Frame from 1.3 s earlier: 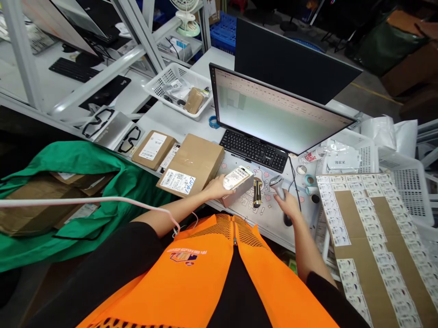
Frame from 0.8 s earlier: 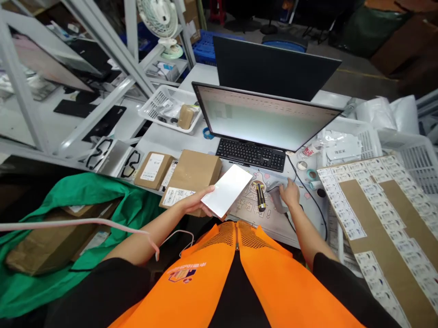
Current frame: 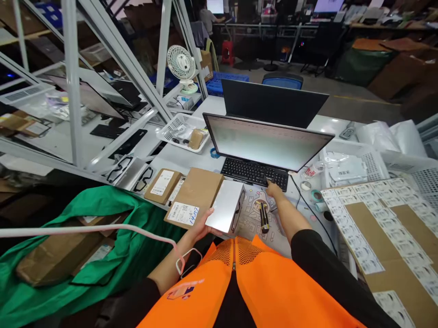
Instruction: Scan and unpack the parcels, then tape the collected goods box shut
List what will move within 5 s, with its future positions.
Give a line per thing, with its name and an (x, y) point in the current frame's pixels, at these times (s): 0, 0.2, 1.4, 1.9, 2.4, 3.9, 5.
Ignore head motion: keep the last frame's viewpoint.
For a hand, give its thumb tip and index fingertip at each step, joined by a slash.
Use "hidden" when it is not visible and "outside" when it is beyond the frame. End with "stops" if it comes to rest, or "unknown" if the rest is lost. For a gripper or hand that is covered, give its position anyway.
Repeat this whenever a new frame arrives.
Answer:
silver product box with shipping label: (227, 208) (229, 208) (241, 208) (241, 206) (241, 206) (115, 163) (102, 162)
gray handheld barcode scanner: (275, 210) (275, 210) (276, 218) (263, 226) (280, 220) (282, 213) hidden
left hand: (214, 208)/(223, 210) (219, 209)/(225, 209) (232, 206)/(244, 216) (233, 200)/(243, 212) (236, 212)/(225, 190) (116, 166)/(98, 155) (172, 195)/(154, 184)
right hand: (266, 190)/(267, 180) (263, 189)/(264, 182) (273, 229)/(275, 227) (263, 242)/(267, 243) (276, 232)/(281, 236) (273, 221)/(283, 218) (259, 191)/(264, 183)

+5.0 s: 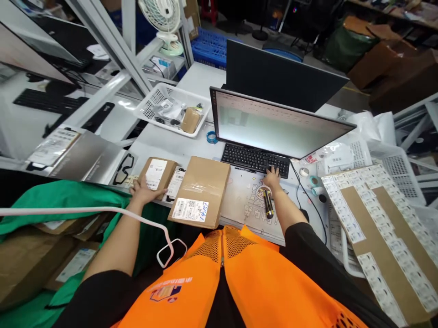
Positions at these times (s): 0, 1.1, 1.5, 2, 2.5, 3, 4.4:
gray handheld barcode scanner: hidden (281, 196) (291, 209) (287, 196) (283, 197) stops
small brown cardboard parcel: (157, 176) (255, 187) (258, 199) (255, 199) (249, 201) (250, 204) (251, 201)
left hand: (169, 189)/(142, 177) (244, 215)/(241, 174) (256, 219)/(253, 184) (252, 218)/(246, 185) (239, 197)/(234, 190) (252, 202)/(247, 188) (247, 225)/(245, 194)
right hand: (262, 179)/(266, 170) (279, 207)/(286, 201) (302, 224)/(302, 222) (291, 209)/(290, 205) (283, 206)/(289, 199) (275, 178)/(275, 170) (266, 181)/(268, 171)

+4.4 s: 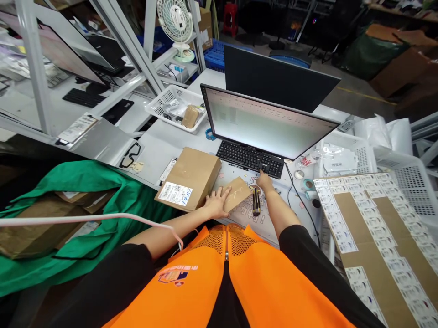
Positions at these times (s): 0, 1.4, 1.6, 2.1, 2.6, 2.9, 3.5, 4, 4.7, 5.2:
small brown cardboard parcel: (235, 194) (242, 199) (242, 198) (242, 199) (243, 199) (242, 200) (233, 206) (238, 198) (237, 198) (230, 198)
yellow and black utility knife: (256, 200) (267, 208) (265, 205) (264, 206) (263, 207) (261, 220) (266, 218) (261, 207) (256, 217) (244, 199)
left hand: (228, 216)/(230, 187) (224, 206)/(243, 186) (224, 206)/(243, 185) (225, 206)/(242, 186) (225, 207)/(243, 187) (226, 208)/(243, 187) (231, 207)/(253, 209) (225, 211)/(237, 185) (222, 209)/(234, 184) (216, 225)/(227, 207)
right hand: (257, 180)/(261, 170) (263, 202)/(261, 203) (261, 204)/(259, 200) (260, 204)/(262, 200) (260, 206)/(261, 200) (256, 219)/(256, 209) (261, 214)/(263, 211) (257, 207)/(259, 200) (250, 219)/(249, 211) (242, 198)/(240, 193)

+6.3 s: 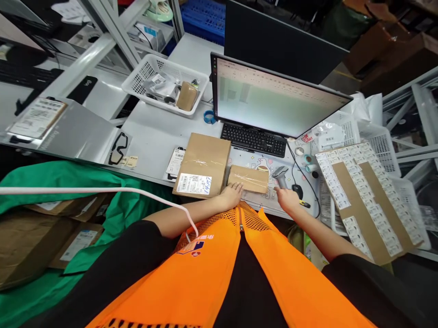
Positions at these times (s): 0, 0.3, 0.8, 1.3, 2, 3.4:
yellow and black utility knife: (300, 202) (277, 187) (268, 183) (261, 163) hidden hidden
left hand: (237, 199)/(244, 189) (243, 202)/(245, 189) (245, 203)/(245, 191) (247, 193)/(250, 182) (246, 186)/(248, 183) (239, 184)/(242, 171)
right hand: (279, 192)/(274, 189) (257, 181)/(253, 178) (250, 180)/(246, 177) (263, 165)/(258, 159) (251, 178)/(248, 169) (263, 180)/(259, 174)

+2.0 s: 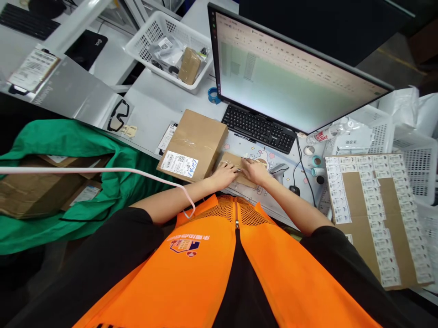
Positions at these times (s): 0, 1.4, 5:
small brown cardboard parcel: (237, 169) (237, 171) outside
left hand: (235, 177)/(239, 174) (230, 173)/(236, 161) unknown
right hand: (242, 170)/(242, 160) (254, 174)/(250, 167) outside

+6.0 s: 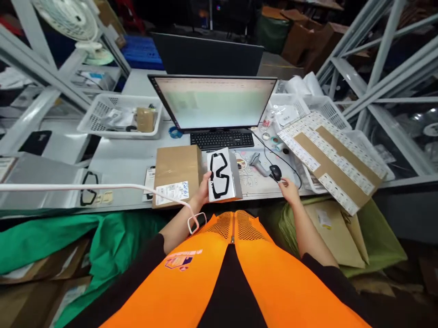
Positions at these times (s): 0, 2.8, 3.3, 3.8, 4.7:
gray handheld barcode scanner: (258, 163) (244, 164) (248, 163) (251, 162) (247, 162)
silver product box with goggles picture: (224, 174) hidden (99, 187) stops
right hand: (280, 183)/(280, 179) (245, 169)/(248, 163) unknown

